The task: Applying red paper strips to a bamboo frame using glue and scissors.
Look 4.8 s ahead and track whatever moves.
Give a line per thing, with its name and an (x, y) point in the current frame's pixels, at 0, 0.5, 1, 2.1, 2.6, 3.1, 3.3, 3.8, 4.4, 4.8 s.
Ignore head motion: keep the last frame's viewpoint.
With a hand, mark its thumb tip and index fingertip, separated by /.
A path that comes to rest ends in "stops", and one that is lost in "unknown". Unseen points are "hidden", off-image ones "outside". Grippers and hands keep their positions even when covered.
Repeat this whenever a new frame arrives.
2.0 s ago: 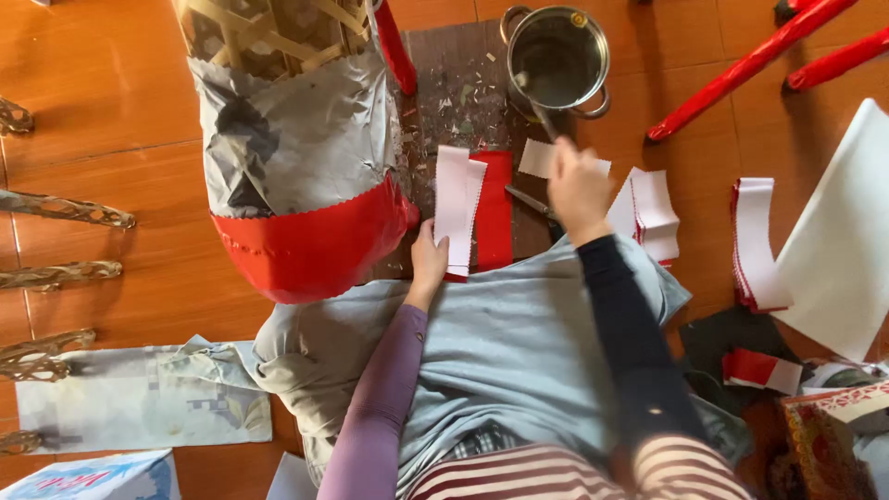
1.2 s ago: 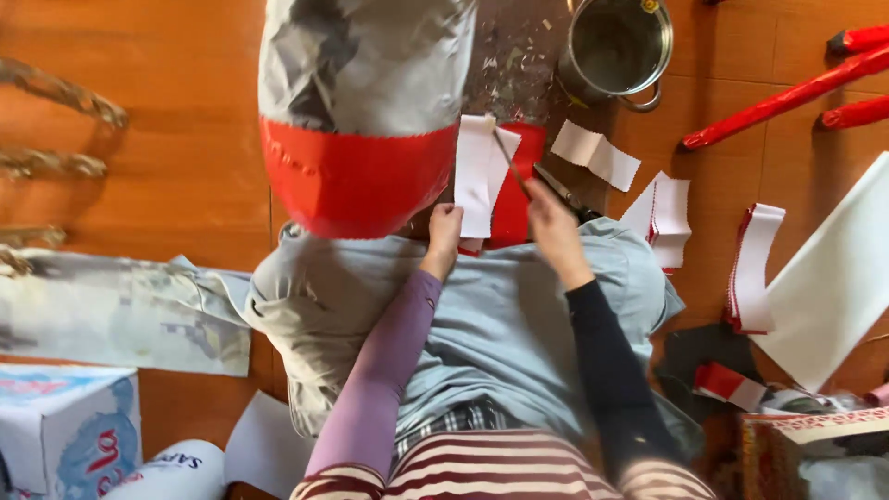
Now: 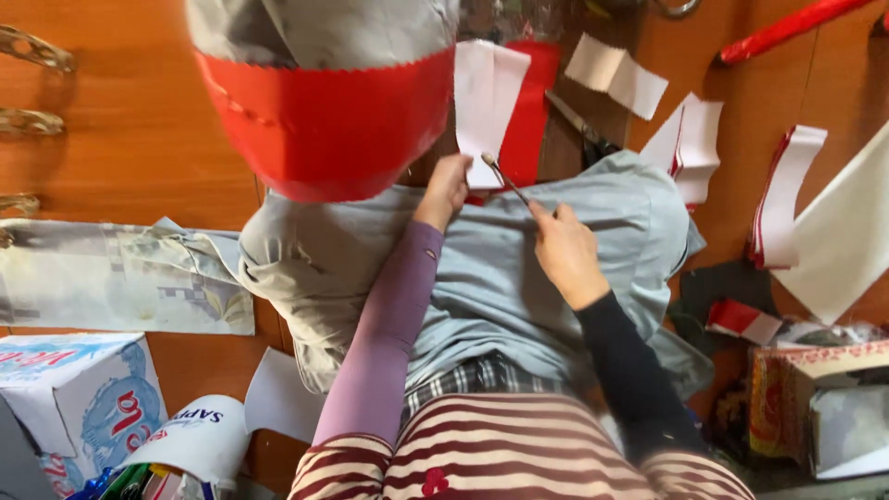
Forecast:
thin glue brush: (508, 183) (521, 196) (532, 187) (497, 210) stops
red paper strip with white back: (479, 114) (476, 108) (488, 130) (485, 220) (305, 78) outside outside (372, 14) (367, 28) (376, 28)
left hand: (473, 160)/(482, 158) (456, 139)/(463, 138) (470, 141)/(491, 139) (489, 207)/(482, 180) outside/(13, 89) outside outside outside (194, 95)/outside (229, 82)/outside
right hand: (543, 231)/(530, 202) (547, 256)/(539, 225) (550, 214)/(546, 193) (537, 231)/(532, 228) (554, 38)/(547, 73) (511, 16)/(483, 57) (498, 27)/(484, 57) (477, 55)/(470, 75) (474, 77)/outside (476, 77)/outside

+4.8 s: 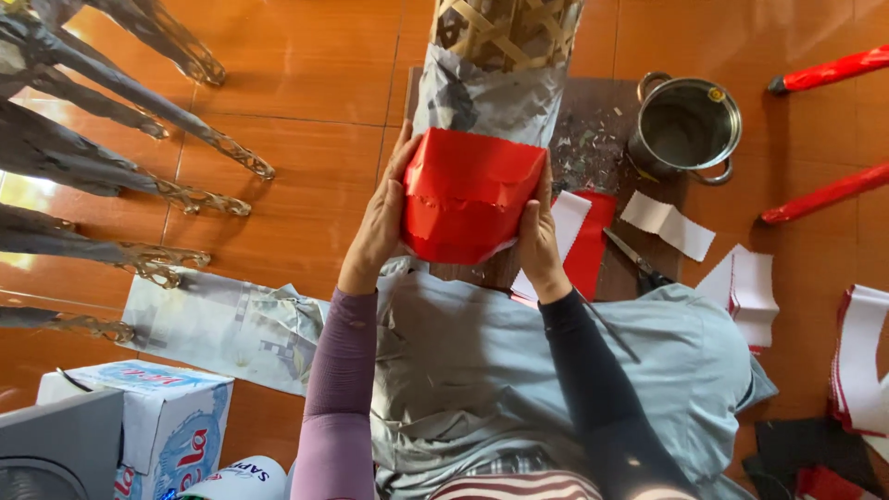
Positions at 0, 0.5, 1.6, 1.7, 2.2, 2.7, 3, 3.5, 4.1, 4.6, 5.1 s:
thin glue brush: (606, 328) (606, 328) (562, 233) (555, 243) (557, 249) (558, 286) (570, 288) (563, 297) (567, 369) stops
red paper strip with white back: (476, 164) (446, 157) stops
red paper strip with white back: (564, 229) (564, 229) (542, 235) (543, 236) (543, 238) (537, 228) (537, 229) (562, 235) (533, 299) (468, 292) (430, 97)
left hand: (395, 177)/(419, 136) (319, 241)/(341, 253) (522, 273)/(510, 257) (523, 275)/(510, 258) (523, 276)/(512, 265) (527, 250)/(540, 250) (526, 245)/(539, 241) (542, 240)/(558, 236) (525, 293)/(513, 260) (379, 291)/(381, 275) (318, 52)/(337, 86)
right hand: (534, 199)/(544, 158) (572, 232)/(577, 219) (578, 279)/(574, 258) (576, 288)/(574, 263) (577, 292)/(573, 271) (580, 331)/(575, 311) (582, 335)/(578, 319) (574, 328)/(574, 314) (568, 298)/(567, 288) (645, 252)/(626, 250) (539, 103)/(520, 117)

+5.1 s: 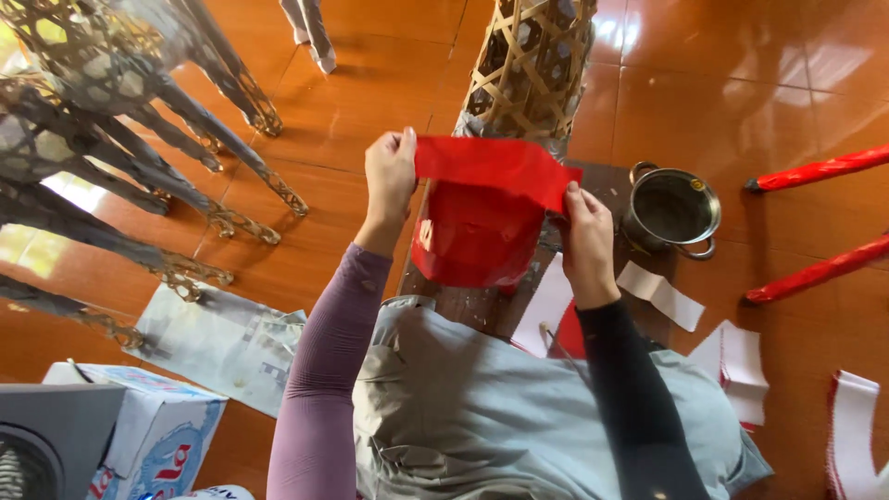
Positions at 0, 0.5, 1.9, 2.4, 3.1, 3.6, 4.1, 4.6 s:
thin glue brush: (564, 354) (564, 354) hidden hidden hidden hidden (556, 359) (579, 325)
red paper strip with white back: (493, 164) (503, 172) (511, 184) (482, 195) stops
left hand: (408, 124)/(416, 150) (436, 152)/(435, 168) (437, 196)/(461, 170) (419, 261)/(423, 252) (434, 282)/(436, 269) (430, 285)/(433, 270) (430, 317)/(439, 295) (529, 355)/(516, 329)
right hand: (576, 180)/(559, 190) (564, 195)/(549, 195) (556, 208)/(567, 179) (526, 313)/(533, 290) (501, 322)/(504, 311) (502, 314)/(501, 308) (566, 380)/(579, 371) (590, 359)/(593, 350)

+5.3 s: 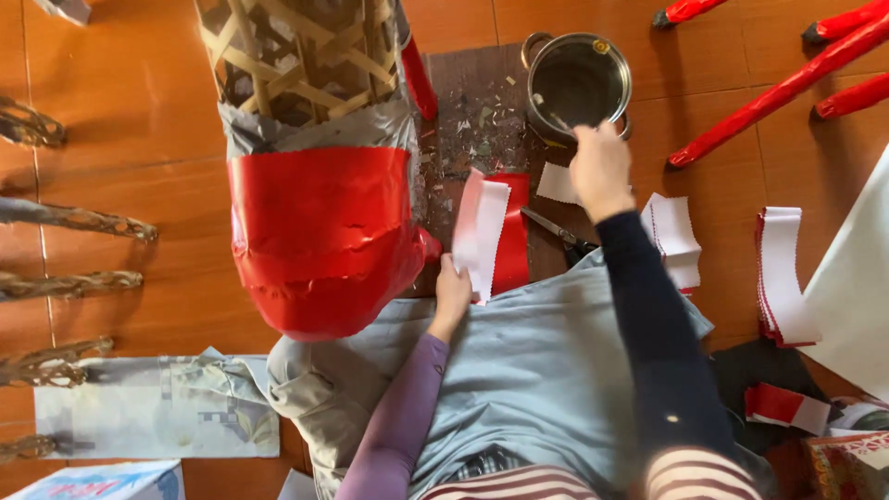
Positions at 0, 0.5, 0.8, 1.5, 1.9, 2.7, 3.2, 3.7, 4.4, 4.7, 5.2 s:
thin glue brush: (560, 121) (463, 235) (443, 217) (489, 318) (458, 220) (500, 198) (586, 127) stops
red paper strip with white back: (469, 229) (447, 242) (445, 244) (451, 231) (453, 225) (455, 233) (457, 234) (470, 328) (273, 69) (292, 84) (320, 98)
left hand: (465, 266)/(456, 257) (463, 268)/(466, 256) (463, 274)/(469, 260) (456, 258)/(472, 251) (456, 254)/(467, 253) (457, 262)/(470, 257) (455, 246)/(471, 241) (471, 283)/(465, 268) (36, 67)/(132, 124) (153, 75)/(196, 134) (214, 101)/(241, 146)
right hand: (584, 146)/(576, 134) (505, 251)/(490, 238) (482, 244)/(466, 224) (523, 348)/(512, 328) (493, 254)/(477, 226) (512, 211)/(505, 199) (506, 274)/(486, 264) (514, 326)/(507, 324) (434, 44)/(416, 65) (416, 85)/(405, 90) (422, 105)/(386, 83)

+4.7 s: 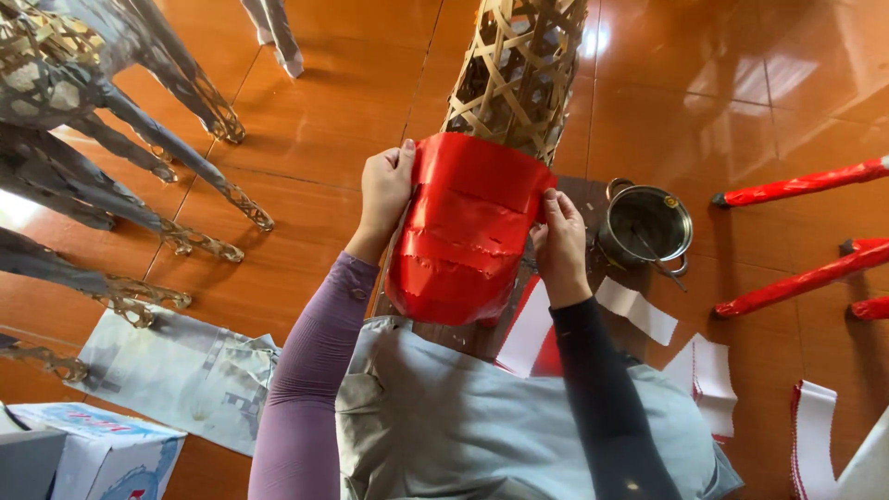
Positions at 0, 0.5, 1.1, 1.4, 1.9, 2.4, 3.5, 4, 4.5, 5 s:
red paper strip with white back: (481, 168) (492, 181) (500, 178) (498, 178) (499, 179) (499, 187) (490, 194) (494, 180) stops
left hand: (407, 140)/(404, 178) (425, 164)/(422, 195) (398, 161)/(413, 134) (424, 176)/(438, 151) (430, 176)/(439, 150) (443, 157)/(451, 118) (420, 185)/(438, 172) (419, 286)/(425, 270) (441, 318)/(448, 310) (446, 353)/(448, 350)
right hand: (552, 193)/(542, 194) (551, 205)/(526, 190) (560, 226)/(572, 186) (543, 223)/(555, 184) (546, 219)/(558, 184) (576, 196)/(568, 154) (530, 240)/(533, 218) (483, 323)/(507, 288) (481, 335)/(507, 297) (518, 361)/(528, 344)

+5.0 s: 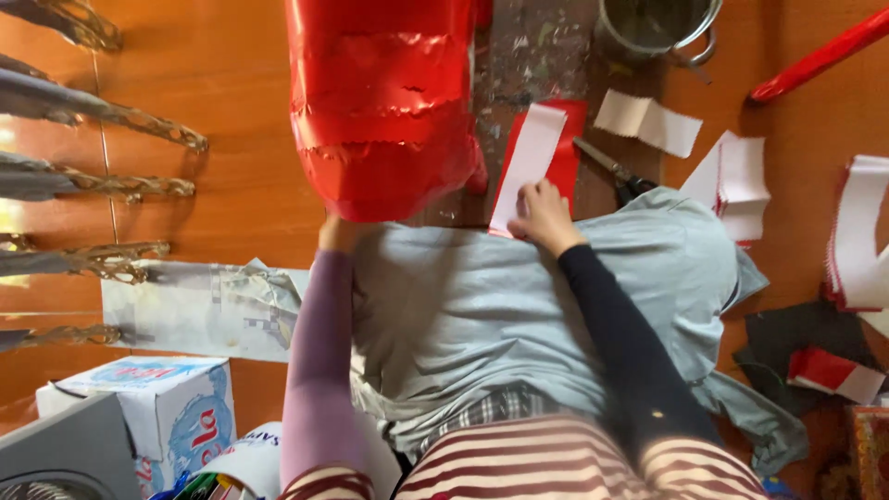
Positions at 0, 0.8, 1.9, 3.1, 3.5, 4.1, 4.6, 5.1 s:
thin glue brush: (675, 50) (675, 50) (603, 129) (523, 239) (544, 220) (529, 141) (606, 79) (649, 41)
red paper strip with white back: (529, 164) (505, 168) (505, 173) (503, 166) (503, 163) (504, 175) (508, 177) (517, 163)
black-handled scissors: (618, 172) (597, 166) (603, 170) stops
left hand: (432, 232)/(434, 226) (504, 207)/(508, 199) (503, 206)/(505, 202) (495, 205)/(503, 203) (494, 203)/(508, 198) (496, 212)/(510, 208) (498, 209)/(514, 206) (496, 177)/(517, 189)
right hand: (511, 219)/(521, 197) (587, 188)/(584, 172) (600, 132)/(584, 140) (569, 284)/(555, 263) (588, 280)/(574, 254) (551, 194)/(543, 167) (613, 129)/(616, 106) (538, 201)/(526, 188)

